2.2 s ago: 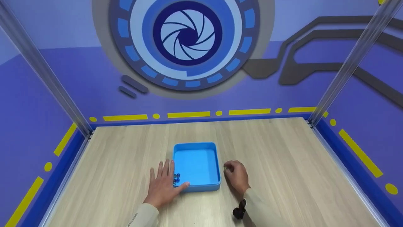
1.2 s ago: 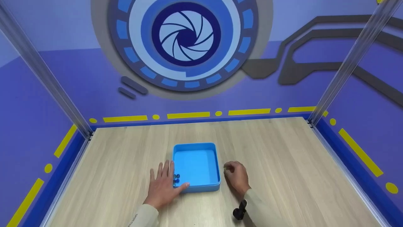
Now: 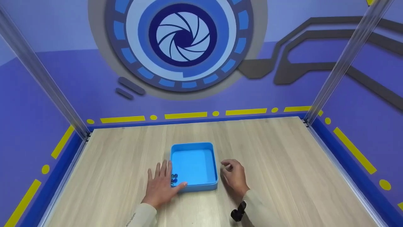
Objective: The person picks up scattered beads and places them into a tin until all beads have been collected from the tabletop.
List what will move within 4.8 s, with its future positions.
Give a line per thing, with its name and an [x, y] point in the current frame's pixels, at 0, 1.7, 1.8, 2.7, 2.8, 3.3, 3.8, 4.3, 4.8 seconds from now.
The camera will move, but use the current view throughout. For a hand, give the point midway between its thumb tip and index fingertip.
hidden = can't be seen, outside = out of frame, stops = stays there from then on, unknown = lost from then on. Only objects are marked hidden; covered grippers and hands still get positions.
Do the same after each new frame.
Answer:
small glass bead: [222, 166] [219, 161] [218, 161] [215, 158] [215, 158] [212, 159] [211, 160] [209, 160] [208, 160]
right hand: [225, 168] [220, 163] [220, 162] [217, 161] [216, 160] [213, 161] [212, 161] stops

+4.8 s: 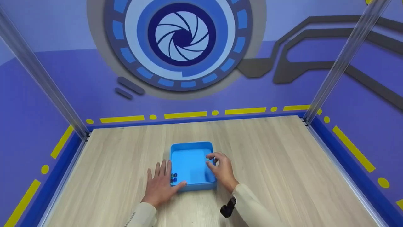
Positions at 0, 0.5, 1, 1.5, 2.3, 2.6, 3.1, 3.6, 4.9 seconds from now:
small glass bead: [207, 160] [206, 160] [203, 162] [201, 163] [198, 165] [197, 165] [196, 166] [194, 169] [189, 172]
right hand: [208, 161] [207, 162] [204, 163] [201, 165] [198, 167] [198, 167] [197, 168] [194, 171] [191, 174]

